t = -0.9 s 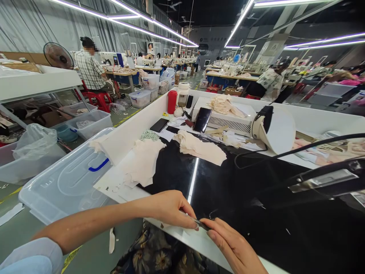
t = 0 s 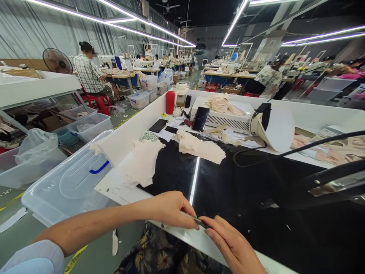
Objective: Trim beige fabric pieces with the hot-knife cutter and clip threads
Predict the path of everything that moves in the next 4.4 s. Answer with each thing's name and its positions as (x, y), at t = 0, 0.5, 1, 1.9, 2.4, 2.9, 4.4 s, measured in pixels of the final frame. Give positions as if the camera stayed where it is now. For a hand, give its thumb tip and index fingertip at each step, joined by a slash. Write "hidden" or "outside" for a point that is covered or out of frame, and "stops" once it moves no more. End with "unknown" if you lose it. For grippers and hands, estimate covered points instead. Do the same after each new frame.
beige fabric piece: (192, 229) (192, 230) (192, 231) (183, 226) (208, 203) (192, 168) (200, 146)
left hand: (197, 228)/(195, 230) (196, 230)/(195, 231) (197, 230)/(196, 231) (205, 224)/(203, 225) (212, 209)/(209, 209) (189, 149)/(187, 150) (146, 152)/(142, 155)

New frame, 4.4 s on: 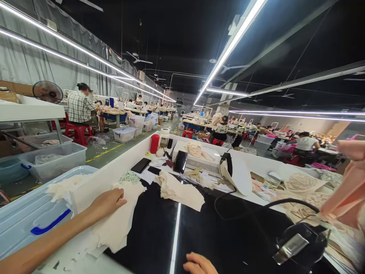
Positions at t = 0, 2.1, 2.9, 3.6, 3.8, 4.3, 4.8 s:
beige fabric piece: (119, 215) outside outside outside (167, 259) (157, 255) (161, 260)
left hand: (125, 198)/(119, 201) outside outside (173, 251)/(163, 265) (173, 234)/(169, 245) (174, 259)/(177, 262) (179, 273)/outside

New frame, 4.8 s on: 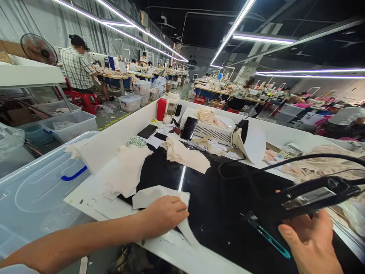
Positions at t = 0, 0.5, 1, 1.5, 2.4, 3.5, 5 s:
black hot-knife cutter: (305, 201) (264, 184) (222, 164) (218, 164) (221, 161) (221, 163) (226, 162)
left hand: (181, 215)/(186, 217) (184, 205)/(185, 211) (184, 207)/(182, 214) (184, 207)/(183, 215) (184, 209)/(187, 214) (182, 205)/(186, 212) (180, 202)/(183, 206)
right hand: (273, 215)/(290, 197) (242, 183)/(257, 171) (219, 170)/(226, 163) (217, 171)/(223, 163) (218, 172)/(223, 163) (217, 172)/(223, 164) (219, 172)/(230, 164)

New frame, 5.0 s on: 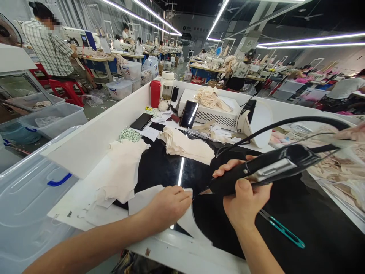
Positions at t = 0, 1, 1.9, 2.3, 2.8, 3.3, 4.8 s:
black hot-knife cutter: (262, 170) (293, 211) (293, 217) (296, 218) (295, 212) (268, 197) (294, 220)
beige fabric piece: (165, 205) (162, 195) stops
left hand: (184, 200)/(188, 203) (198, 229)/(198, 223) (196, 230)/(198, 224) (195, 228)/(196, 224) (192, 228)/(195, 224) (192, 227)/(195, 224) (192, 228)/(192, 226)
right hand: (236, 174)/(249, 159) (259, 209)/(269, 193) (256, 215)/(265, 197) (254, 214)/(266, 199) (258, 210)/(267, 193) (235, 196)/(247, 183) (252, 214)/(263, 198)

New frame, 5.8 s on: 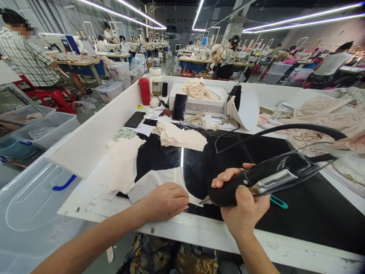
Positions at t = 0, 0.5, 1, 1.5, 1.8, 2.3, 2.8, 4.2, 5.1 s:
black hot-knife cutter: (262, 177) (262, 178) (265, 160) (253, 151) (246, 150) (236, 151) (235, 156) (240, 159) (241, 165)
beige fabric piece: (162, 183) (163, 184) (180, 181) (173, 203) (171, 203) (168, 204) (168, 203) (169, 203) (172, 198)
left hand: (190, 206)/(190, 206) (190, 206)/(190, 206) (176, 190)/(180, 192) (187, 186)/(195, 178) (187, 196)/(201, 181) (186, 195)/(194, 183) (186, 196)/(195, 181) (184, 187)/(190, 175) (177, 181)/(185, 180)
right hand: (236, 182)/(245, 167) (233, 182)/(243, 169) (239, 162)/(250, 153) (234, 153)/(239, 153) (228, 154)/(234, 153) (217, 155)/(224, 151) (217, 161)/(223, 153) (214, 167)/(222, 162) (213, 171)/(226, 161)

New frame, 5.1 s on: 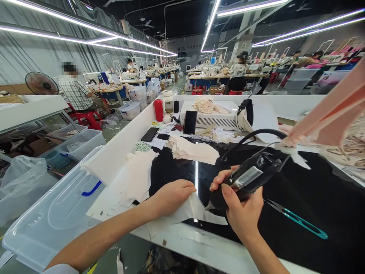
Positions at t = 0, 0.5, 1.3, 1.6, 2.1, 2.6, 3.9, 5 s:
black hot-knife cutter: (248, 177) (267, 194) (234, 160) (228, 159) (230, 160) (234, 164) (240, 170) (247, 176)
left hand: (189, 193)/(197, 193) (189, 198)/(196, 195) (188, 197)/(196, 196) (188, 197)/(196, 195) (188, 197)/(195, 195) (187, 197)/(195, 195) (191, 205)/(198, 205) (189, 207)/(197, 207)
right hand: (221, 182)/(233, 173) (233, 193)/(247, 182) (214, 161)/(226, 155) (210, 160)/(221, 155) (211, 161)/(222, 157) (213, 165)/(224, 159) (217, 172)/(228, 167) (224, 177)/(235, 173)

